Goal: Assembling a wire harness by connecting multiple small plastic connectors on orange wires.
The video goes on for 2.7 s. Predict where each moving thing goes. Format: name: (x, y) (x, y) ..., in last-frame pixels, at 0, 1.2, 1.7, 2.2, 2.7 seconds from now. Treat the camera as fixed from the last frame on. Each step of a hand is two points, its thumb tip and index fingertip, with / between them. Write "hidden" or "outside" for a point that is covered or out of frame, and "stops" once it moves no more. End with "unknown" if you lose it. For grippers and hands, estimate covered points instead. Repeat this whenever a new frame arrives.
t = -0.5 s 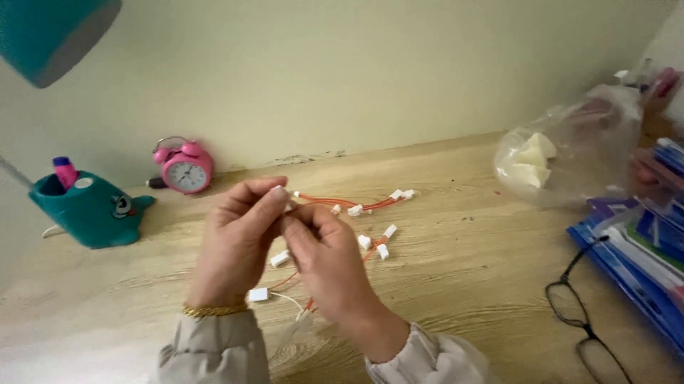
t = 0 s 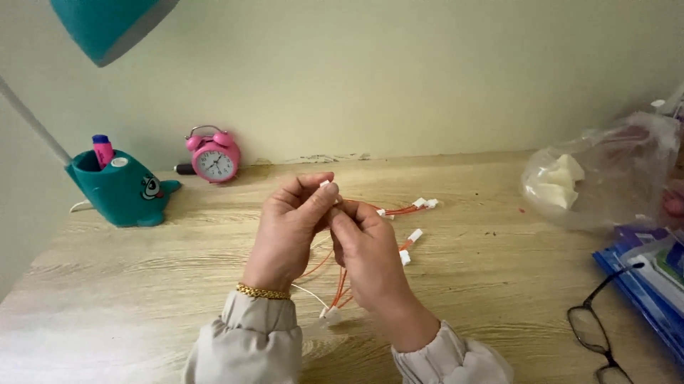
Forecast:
orange wire harness with white connectors: (333, 269) (350, 264) (350, 269) (350, 268) (361, 265)
small white plastic connector: (387, 248) (387, 248) (387, 248) (387, 248) (385, 227)
left hand: (335, 189)/(334, 178) (335, 214)/(332, 209) (343, 223)/(341, 216) (345, 224)/(341, 215) (351, 217)/(350, 203)
right hand: (331, 209)/(323, 215) (401, 225)/(397, 220) (398, 235)/(392, 230) (384, 255)/(382, 246) (379, 233)/(379, 222)

